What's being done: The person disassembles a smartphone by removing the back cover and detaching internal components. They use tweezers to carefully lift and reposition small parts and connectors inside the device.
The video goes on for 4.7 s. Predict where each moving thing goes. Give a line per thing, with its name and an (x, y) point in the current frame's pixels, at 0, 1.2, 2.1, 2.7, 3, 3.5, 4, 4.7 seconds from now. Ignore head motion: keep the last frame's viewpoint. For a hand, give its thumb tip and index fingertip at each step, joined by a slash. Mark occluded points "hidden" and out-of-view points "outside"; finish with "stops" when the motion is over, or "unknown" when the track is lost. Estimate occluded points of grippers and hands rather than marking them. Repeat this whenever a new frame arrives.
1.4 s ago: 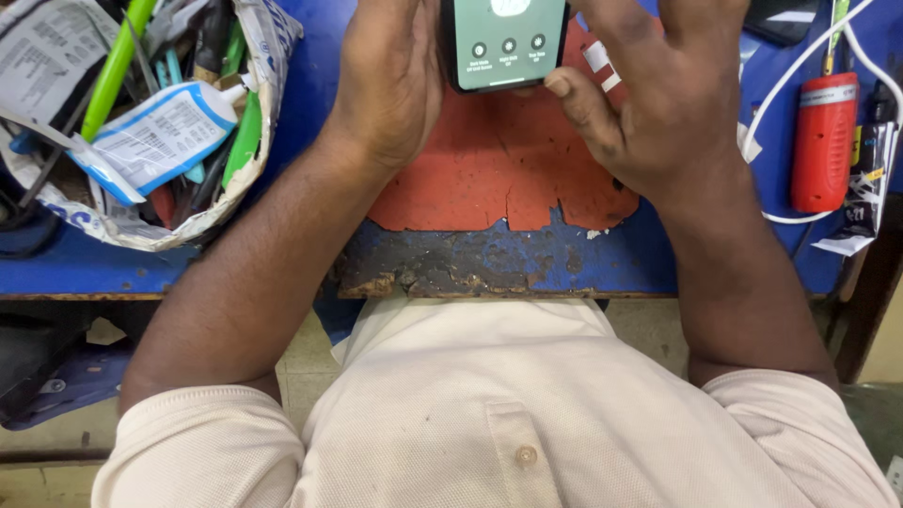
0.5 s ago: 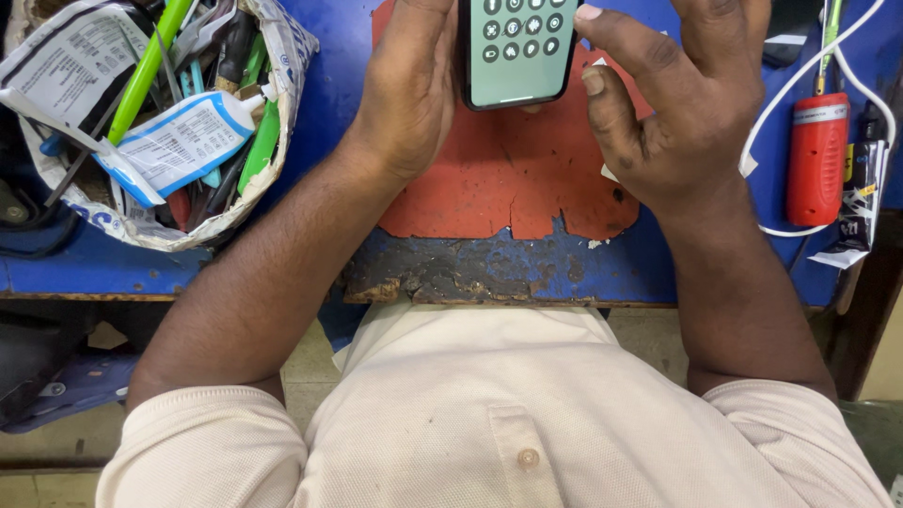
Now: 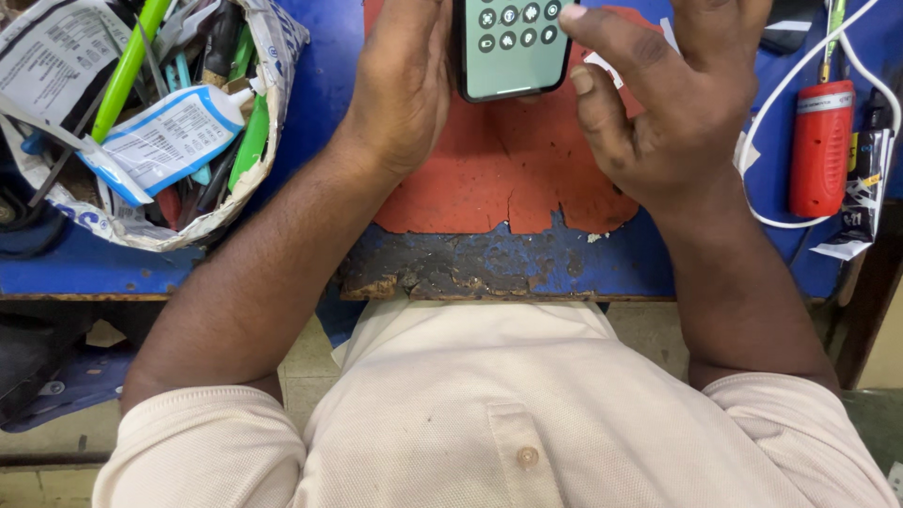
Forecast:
black smartphone: (514, 40) (494, 29) (495, 11) (501, 19) (506, 24) (508, 29) (509, 33) (518, 42)
right hand: (581, 63)/(578, 21) (616, 49)/(607, 26) (621, 23)/(629, 5) (627, 31)/(624, 9) (621, 41)/(620, 4) (607, 45)/outside (602, 44)/outside (563, 69)/outside

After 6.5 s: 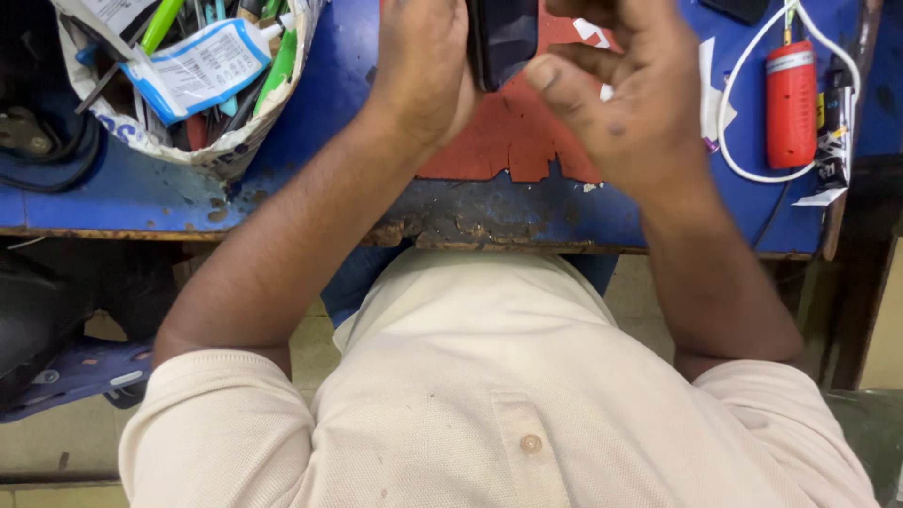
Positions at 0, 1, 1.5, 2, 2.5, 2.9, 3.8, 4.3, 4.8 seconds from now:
black smartphone: (501, 35) (463, 67) (471, 87) (473, 107) (481, 122) (483, 142) (474, 147) stops
phone display panel: hidden (492, 55) (514, 54) (504, 65) (484, 79) (487, 99) (476, 97) stops
left hand: outside (416, 26)/outside (478, 104)/(433, 18) (456, 127)/(422, 35) (428, 132)/(422, 63) (424, 118)/(420, 83) (433, 101)/(428, 107) (430, 93)/(431, 103) (430, 91)/(429, 104)
right hand: (538, 63)/outside (495, 111)/outside (550, 87)/(523, 36) (545, 85)/(514, 66) (545, 93)/(531, 83) (540, 104)/(536, 97) (643, 92)/(646, 88) (539, 166)/(526, 161) (514, 179)/(497, 171)

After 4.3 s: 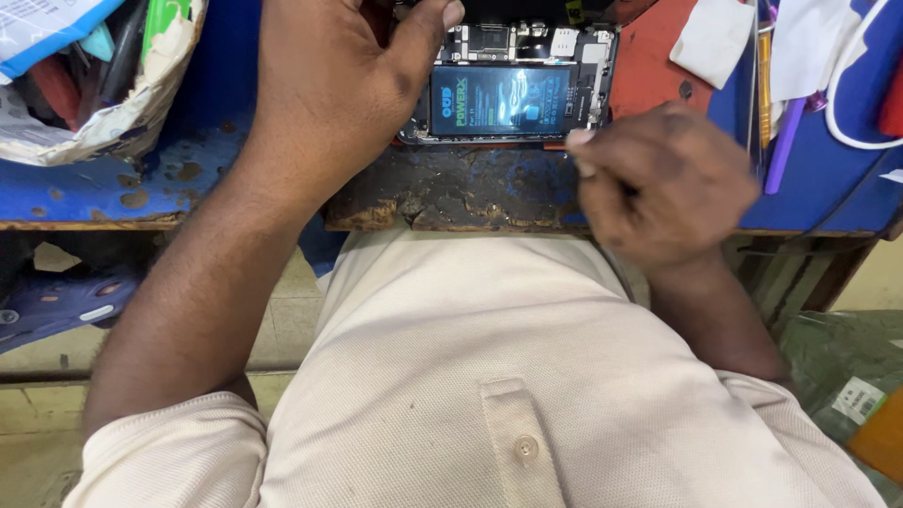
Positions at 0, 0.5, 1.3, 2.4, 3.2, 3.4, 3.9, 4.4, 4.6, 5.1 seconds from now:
phone display panel: (522, 8) (521, 11) (522, 13) (523, 14) (516, 59) (512, 64) stops
left hand: (443, 2)/(444, 21) outside/(441, 21) outside/(442, 24) outside/(442, 24) (409, 85)/(460, 27) (403, 81)/(461, 19) (396, 91)/(448, 21) (399, 88)/(441, 20) stops
right hand: (603, 131)/(590, 131) (561, 146)/(543, 144) (565, 151)/(540, 145) (561, 146)/(540, 143) (560, 150)/(546, 155) (557, 153)/(545, 158) (556, 149)/(547, 159) (560, 152)/(548, 157) stops

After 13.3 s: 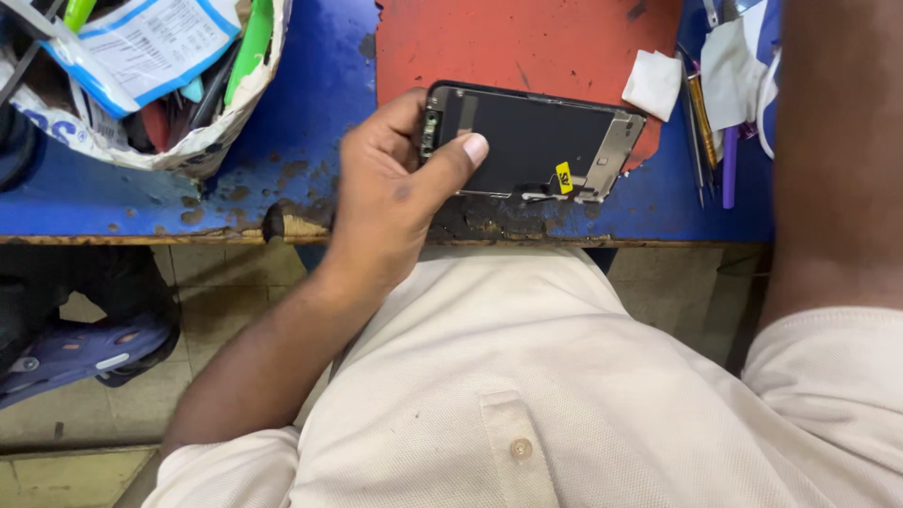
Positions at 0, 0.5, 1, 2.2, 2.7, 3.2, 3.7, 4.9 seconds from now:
phone display panel: (529, 144) (498, 126) (496, 146) (461, 134) (460, 132) (473, 144) (475, 168) (496, 205)
earpiece speaker flex cable assembly: hidden hidden hidden hidden hidden (646, 45) (636, 90) (496, 151)
left hand: (476, 141)/(471, 132) (451, 129)/(457, 93) (475, 136)/(460, 115) (442, 105)/(436, 61) (442, 106)/(439, 65) (461, 121)/(463, 82) (462, 143)/(466, 101) (480, 208)/(491, 145)

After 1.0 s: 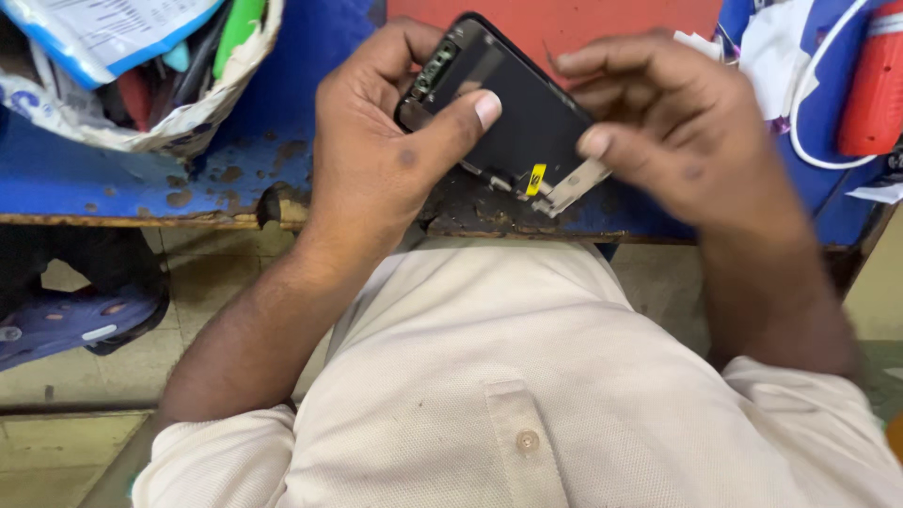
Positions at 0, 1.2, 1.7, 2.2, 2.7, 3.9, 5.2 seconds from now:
phone display panel: (511, 116) (471, 101) (471, 99) (484, 113) (487, 140) (508, 182) (457, 135)
earpiece speaker flex cable assembly: hidden hidden hidden outside (668, 53) (511, 121) (613, 79)
left hand: (488, 104)/(472, 79) (451, 67)/(445, 16) (451, 69)/(448, 21) (472, 87)/(476, 41) (473, 112)/(479, 63) (490, 184)/(504, 114) (448, 108)/(439, 40)

